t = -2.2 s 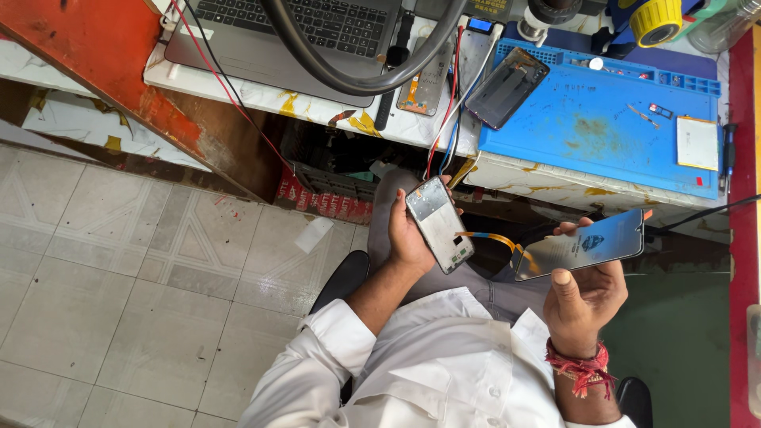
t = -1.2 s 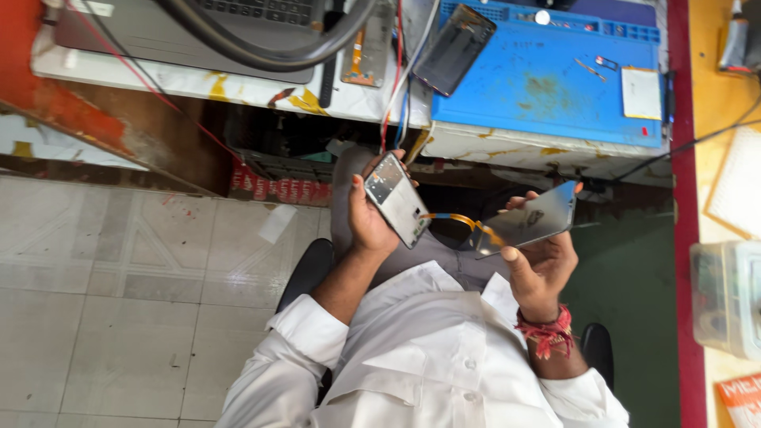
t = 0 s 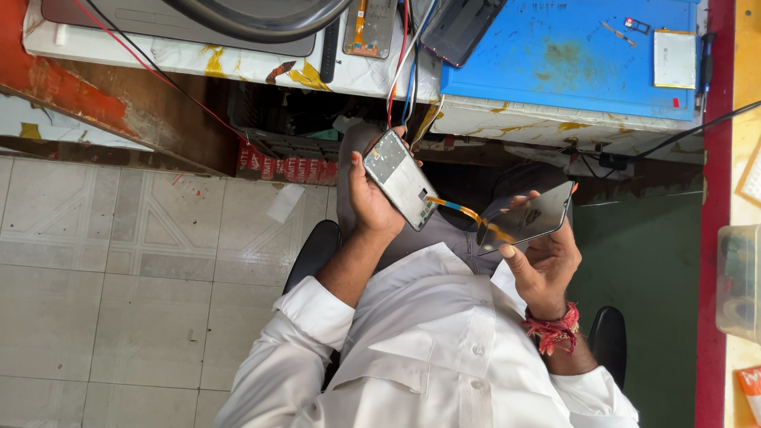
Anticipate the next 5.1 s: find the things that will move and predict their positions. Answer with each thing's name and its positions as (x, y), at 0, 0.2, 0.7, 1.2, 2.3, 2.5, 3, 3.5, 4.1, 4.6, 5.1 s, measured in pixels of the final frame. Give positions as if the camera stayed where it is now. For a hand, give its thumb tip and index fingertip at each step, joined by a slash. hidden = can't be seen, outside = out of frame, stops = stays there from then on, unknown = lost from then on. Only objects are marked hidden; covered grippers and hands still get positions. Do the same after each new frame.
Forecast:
phone chassis with exposed internals: (401, 180) (402, 181) (404, 183) (408, 184) (417, 185) (421, 179) (444, 179) (440, 179) (438, 182) hidden hidden
replacement phone screen with orange flex cable: (526, 218) (520, 220) (539, 208) (545, 205) (482, 179) (473, 180) (473, 173) (459, 179) (452, 181) (433, 177) (436, 184)
left hand: (351, 153)/(396, 131) (353, 158)/(396, 132) (360, 157)/(401, 135) (369, 160)/(404, 137) (384, 146)/(415, 136) (389, 139)/(422, 129) (419, 136)/(453, 133) (420, 141)/(454, 134) (420, 143)/(453, 134) (388, 136)/(429, 127) (398, 144)/(436, 139)
right hand: (501, 248)/(531, 198) (500, 246)/(525, 200) (531, 224)/(536, 188) (526, 225)/(546, 184) (477, 185)/(491, 155) (462, 201)/(490, 151) (458, 201)/(494, 147) (447, 205)/(486, 150) (441, 208)/(480, 152) (481, 208)/(491, 184) (451, 224)/(446, 207)

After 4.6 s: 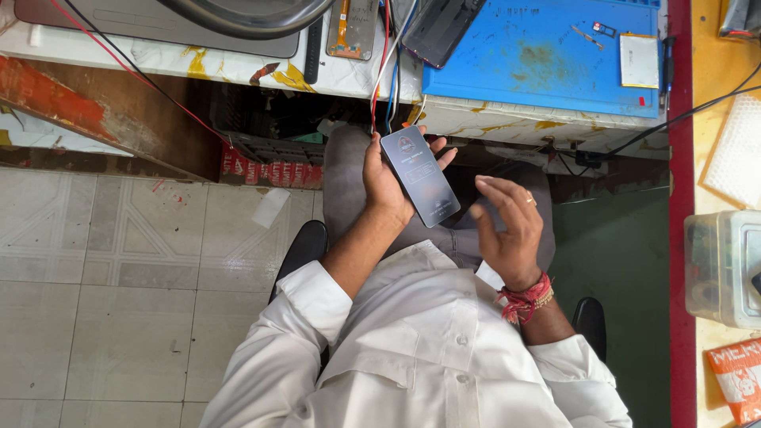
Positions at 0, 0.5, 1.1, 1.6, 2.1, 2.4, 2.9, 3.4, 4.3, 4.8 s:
phone chassis with exposed internals: hidden hidden hidden (423, 200) (443, 203) (452, 186) (457, 185) (460, 193) (478, 202) hidden
replacement phone screen with orange flex cable: (420, 176) (423, 182) (428, 188) (438, 193) (450, 199) (460, 181) (462, 184) (465, 193) (480, 204) (463, 189)
left hand: (374, 136)/(415, 126) (385, 144)/(422, 139) (389, 144)/(438, 143) (404, 152)/(442, 141) (434, 157)/(463, 145) (469, 188)/(465, 158) (467, 186)/(467, 169) (471, 189)/(474, 178) (490, 204)/(488, 194) (456, 173)/(449, 164)
right hand: (467, 204)/(476, 180) (439, 220)/(433, 204) (436, 236)/(442, 209) (454, 213)/(447, 208) (462, 215)/(453, 209) (464, 213)/(458, 204) (461, 214)/(454, 205) (460, 213)/(454, 200) (492, 203)/(494, 189) (502, 198)/(510, 160)

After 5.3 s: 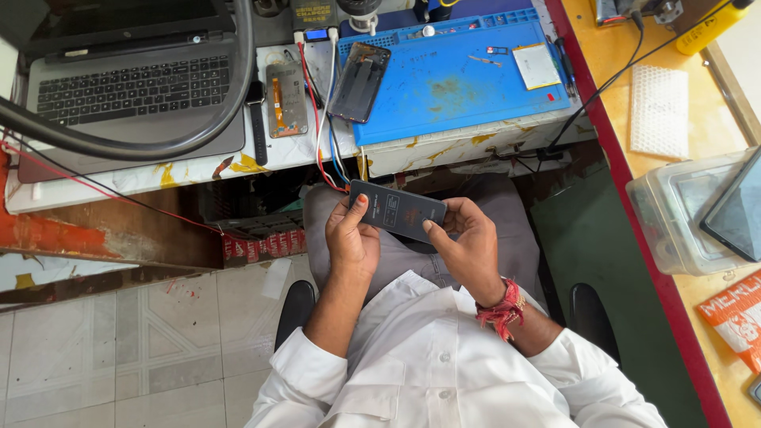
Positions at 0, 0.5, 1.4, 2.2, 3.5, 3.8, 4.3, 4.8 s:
phone chassis with exposed internals: hidden hidden (445, 153) (438, 129) (436, 119) (433, 118) (428, 116) (423, 114)
left hand: (362, 197)/(361, 192) (373, 204)/(368, 200) (410, 161)/(410, 153) (404, 141)/(402, 133) (394, 143)/(399, 131) (400, 140)/(399, 134) (418, 155)/(407, 136) (415, 149)/(410, 137)
right hand: (426, 223)/(435, 209) (444, 222)/(446, 215) (498, 157)/(494, 149) (495, 127)/(484, 123) (478, 124)/(473, 112) (478, 125)/(472, 112) (449, 120)/(444, 109) (424, 130)/(422, 120)

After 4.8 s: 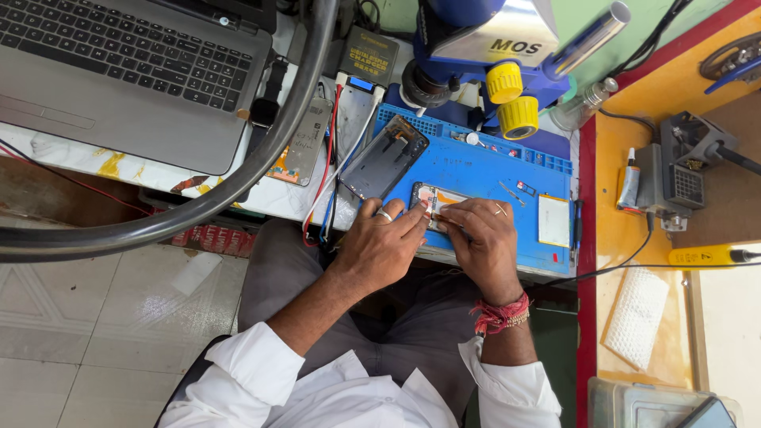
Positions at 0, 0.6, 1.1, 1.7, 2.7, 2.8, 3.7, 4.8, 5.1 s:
phone chassis with exposed internals: (447, 204) (446, 202) (445, 204) (445, 203) (443, 201) (443, 200) (448, 208) (465, 207) (461, 208)
left hand: (423, 234)/(423, 217) (421, 231)/(423, 221) (422, 231)/(423, 220) (422, 231)/(422, 221) (425, 232)/(421, 225) (425, 234)/(420, 225) (424, 235)/(422, 224) (443, 214)/(441, 216) (438, 213)/(439, 212)
right hand: (441, 221)/(445, 214) (443, 222)/(439, 215) (446, 223)/(437, 216) (447, 223)/(435, 217) (445, 225)/(434, 217) (446, 224)/(436, 217) (448, 231)/(443, 219) (476, 233)/(475, 221) (467, 233)/(468, 220)

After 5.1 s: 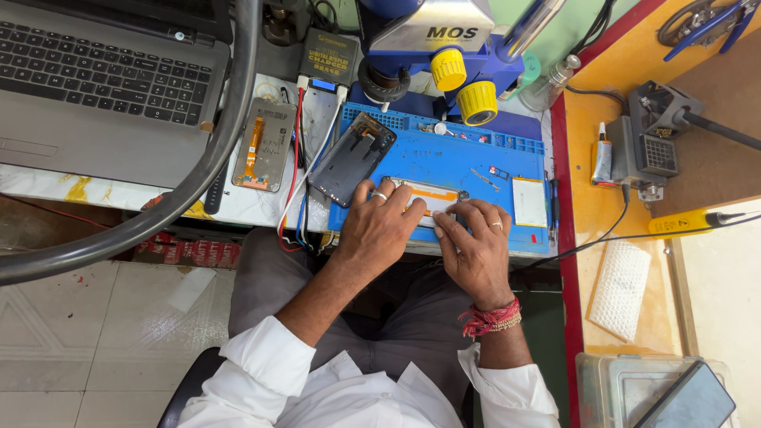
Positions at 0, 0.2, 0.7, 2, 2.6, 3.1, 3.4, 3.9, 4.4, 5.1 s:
phone chassis with exposed internals: (430, 202) (427, 200) (420, 200) (421, 201) (426, 204) (410, 198) (403, 198) (402, 198) (415, 201) (422, 204)
left hand: (410, 210)/(411, 208) (404, 212)/(407, 206) (397, 215)/(400, 207) (417, 250)/(413, 212) (417, 246)/(414, 207) (404, 229)/(400, 192) (393, 218)/(392, 196) (390, 213)/(388, 200) (393, 217)/(392, 199) (401, 212)/(401, 209)
right hand: (438, 226)/(437, 214) (432, 227)/(430, 212) (418, 230)/(411, 212) (494, 206)/(501, 183) (512, 206)/(548, 195) (424, 204)/(417, 193) (416, 201)/(409, 193) (413, 203)/(406, 196) (418, 215)/(429, 197) (477, 212)/(473, 203)

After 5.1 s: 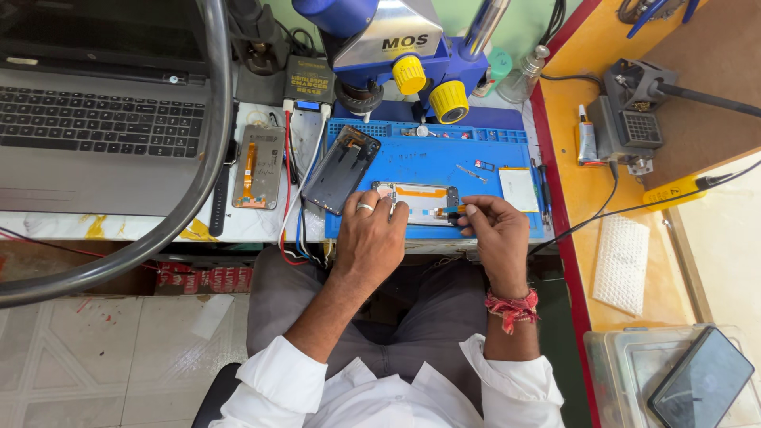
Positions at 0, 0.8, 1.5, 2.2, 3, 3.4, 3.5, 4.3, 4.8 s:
left hand: (396, 213)/(396, 211) (455, 270)/(442, 213) (451, 263)/(428, 221) (444, 269)/(429, 237) stops
right hand: (470, 206)/(465, 198) (470, 209)/(467, 202) (421, 205)/(419, 206) (417, 201)/(418, 204) (420, 205)/(414, 201) (418, 208)/(414, 209) stops

